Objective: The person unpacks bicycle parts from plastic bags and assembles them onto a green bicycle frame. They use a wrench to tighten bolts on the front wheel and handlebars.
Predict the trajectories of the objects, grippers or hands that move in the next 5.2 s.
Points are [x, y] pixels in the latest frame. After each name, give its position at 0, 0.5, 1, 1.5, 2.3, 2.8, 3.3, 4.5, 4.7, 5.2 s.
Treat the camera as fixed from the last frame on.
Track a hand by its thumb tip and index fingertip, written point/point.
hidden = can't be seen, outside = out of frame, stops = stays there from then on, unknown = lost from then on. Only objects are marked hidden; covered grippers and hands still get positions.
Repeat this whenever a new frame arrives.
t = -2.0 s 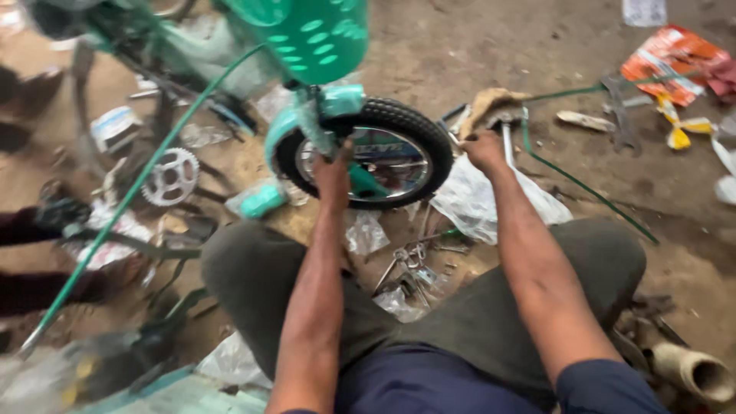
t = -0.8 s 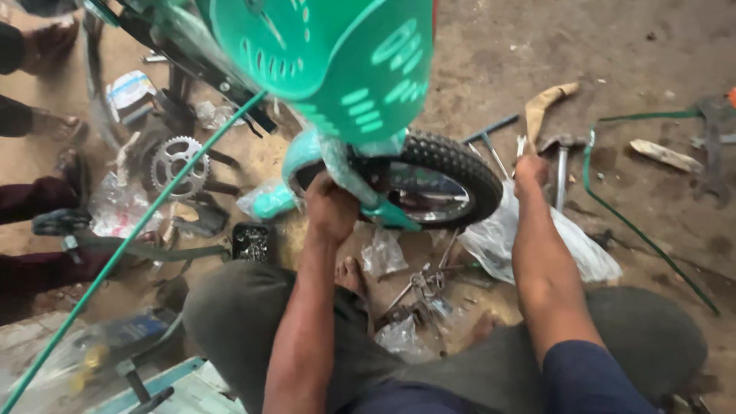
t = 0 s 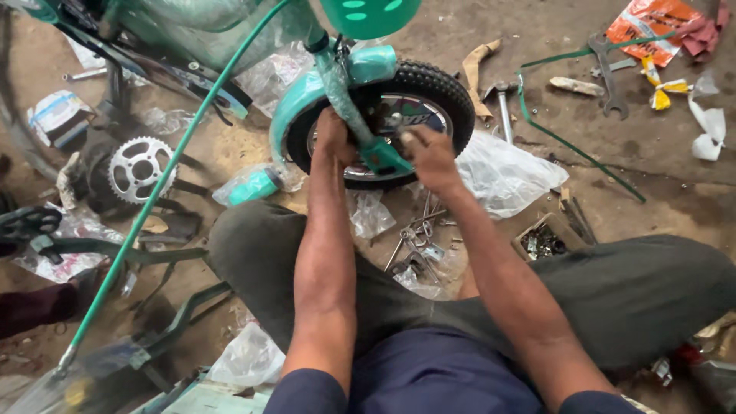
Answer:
green children's bicycle with basket: [324, 58] [336, 62] [335, 59] [335, 63] [335, 59] [333, 58] [334, 59] [339, 65] [339, 68] [338, 61]
small silver wrench: [398, 127] [378, 122] [383, 121] [388, 123] [398, 100] [395, 119] [393, 135] hidden hidden [397, 108]
right hand: [406, 130]/[403, 129] [376, 132]/[373, 139] [387, 129]/[389, 124] [391, 128]/[394, 123] [404, 110]/[406, 112] [402, 115]/[406, 111] [408, 143]/[403, 135] [403, 111]/[403, 107] [399, 114]/[397, 107] [398, 108]/[396, 104]

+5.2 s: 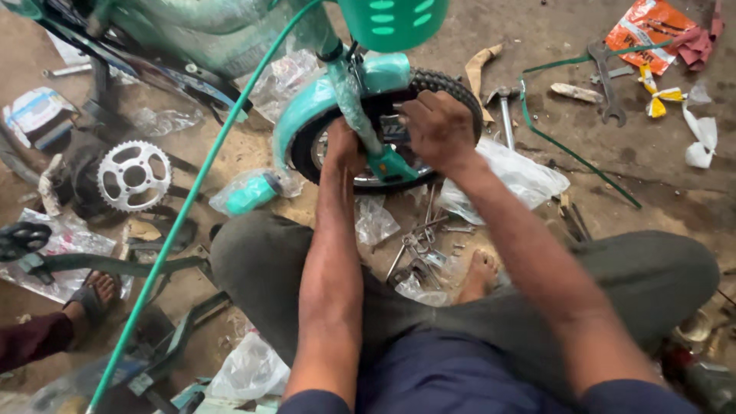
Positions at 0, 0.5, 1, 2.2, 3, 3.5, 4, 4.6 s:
green children's bicycle with basket: [336, 67] [326, 75] [326, 77] [316, 57] [297, 91] [291, 89] [302, 81] [310, 95]
small silver wrench: [401, 115] [384, 123] [380, 134] [536, 121] [442, 104] [449, 111] [459, 116] [365, 158]
left hand: [360, 115]/[366, 121] [350, 115]/[360, 120] [350, 120]/[360, 124] [342, 113]/[357, 119] [319, 134]/[333, 139] [333, 132]/[329, 128] [348, 139]/[325, 132] [351, 149]/[321, 144]
right hand: [402, 115]/[401, 111] [402, 122]/[403, 121] [388, 137]/[395, 140] [521, 106]/[497, 89] [444, 107]/[438, 114] [448, 117]/[440, 121] [457, 119]/[454, 126] [379, 142]/[371, 128]

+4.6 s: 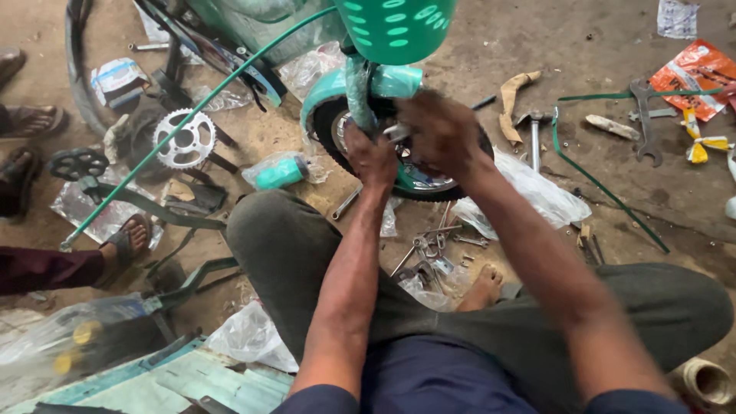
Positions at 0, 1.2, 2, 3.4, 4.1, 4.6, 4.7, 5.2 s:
green children's bicycle with basket: [357, 69] [299, 102] [289, 122] [343, 92] stops
small silver wrench: [397, 133] [373, 217] [389, 116] [542, 238] [465, 192] [463, 213] stops
white plastic bag: [529, 198] [529, 198] [529, 198] [529, 198] [529, 198] [473, 275] [465, 256] [465, 256]
green three-way socket wrench: hidden hidden hidden hidden hidden [544, 191] [544, 191] [500, 215]
left hand: [386, 127]/[359, 118] [303, 97]/[311, 96] [294, 129]/[285, 117] [528, 248]/[532, 243] [470, 202]/[467, 198] [473, 218]/[463, 211] [477, 228]/[467, 219] [470, 224]/[461, 219]
right hand: [413, 121]/[407, 105] [388, 222]/[381, 203] [398, 128]/[400, 117] [542, 240]/[556, 212] [621, 200]/[642, 160] [479, 286]/[461, 278] [497, 242]/[493, 234] [499, 243]/[502, 218]

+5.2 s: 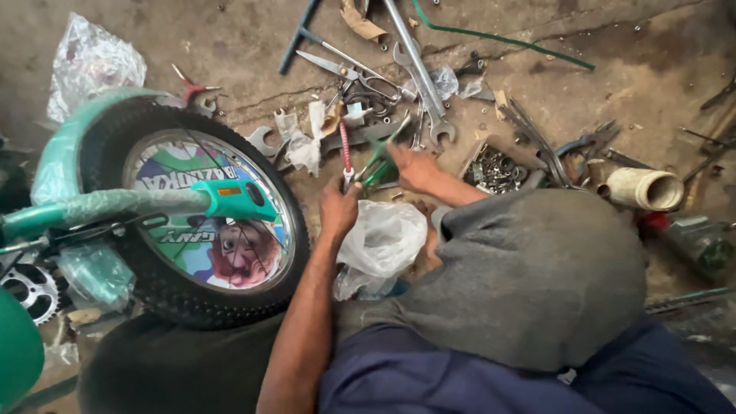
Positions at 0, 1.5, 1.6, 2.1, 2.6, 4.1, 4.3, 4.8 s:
green children's bicycle with basket: [46, 216] [46, 216] [46, 216] [46, 216] [49, 241] [3, 132] [8, 103] [89, 98]
small silver wrench: [348, 179] [322, 164] [310, 165] [333, 134] [244, 134] [211, 130] [225, 35] [252, 17]
green three-way socket wrench: [382, 153] [358, 172] stops
left hand: [358, 184]/[349, 180] [332, 173]/[329, 164] [325, 171]/[323, 164] [351, 161]/[338, 131] [192, 336]/[167, 337] [46, 160]/[79, 140] [55, 107]/[81, 91] [119, 108]/[96, 92]
right hand: [403, 170]/[392, 143] [409, 93]/[416, 81] [408, 96]/[415, 88] [339, 140]/[336, 145] [270, 138]/[246, 125] [222, 145]/[202, 93] [244, 78]/[218, 14] [265, 39]/[270, 4]

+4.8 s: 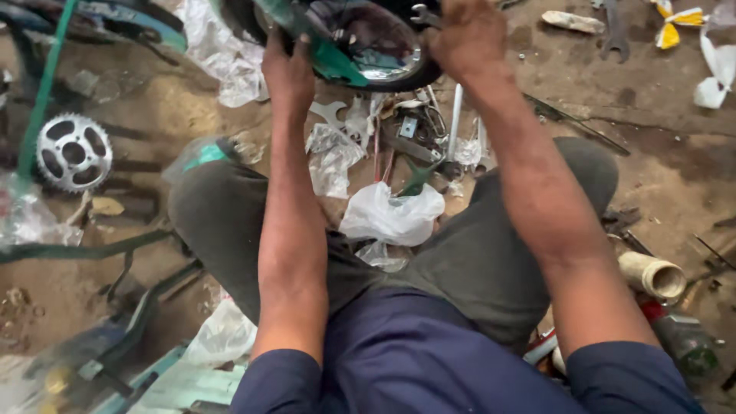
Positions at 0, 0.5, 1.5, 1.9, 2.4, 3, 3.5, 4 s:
green children's bicycle with basket: [287, 17] [304, 37] [313, 73] stops
small silver wrench: [427, 17] [407, 37] [416, 125] [383, 132] [293, 166] [325, 157] [412, 85] hidden
small clear plastic bag: [333, 159] [333, 159] [327, 156] [327, 177] [327, 165] stops
left hand: [303, 34]/[292, 17] [290, 76]/[285, 64] [352, 196]/[346, 172] [373, 185]/[372, 175] [305, 167]/[313, 164] [311, 150]/[321, 156] [434, 92]/[440, 97] outside
right hand: [426, 37]/[445, 14] [411, 41]/[412, 20] [425, 139]/[423, 126] [397, 138]/[390, 123] [309, 168]/[295, 156] [334, 169]/[326, 153] [461, 116]/[449, 97] unknown

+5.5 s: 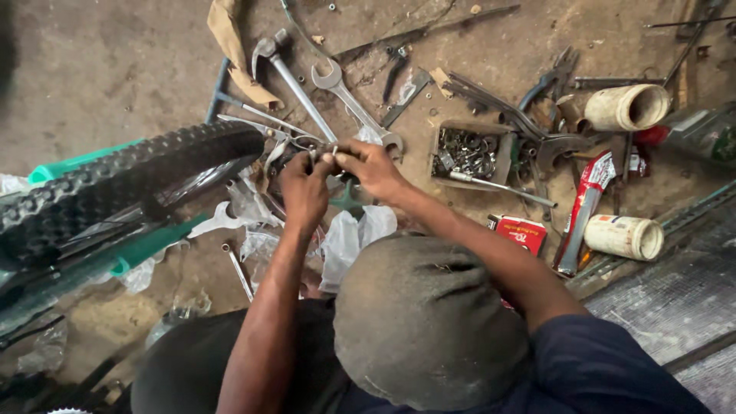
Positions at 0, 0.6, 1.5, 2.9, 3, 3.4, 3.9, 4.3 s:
small silver wrench: [320, 154] [295, 145] [290, 135] [285, 132] [289, 136] [307, 163] [297, 163] [271, 175]
left hand: [327, 152]/[329, 158] [310, 141]/[310, 154] [310, 139]/[313, 135] [310, 137]/[312, 141] [312, 142]/[313, 144] [320, 167]/[316, 169] [320, 167]/[316, 166] [290, 174]/[292, 171]
right hand: [341, 160]/[332, 150] [404, 114]/[402, 101] [334, 137]/[333, 122] [330, 126]/[321, 121] [329, 138]/[318, 131] [334, 155]/[323, 158] [339, 164]/[323, 160] [312, 94]/[304, 80]

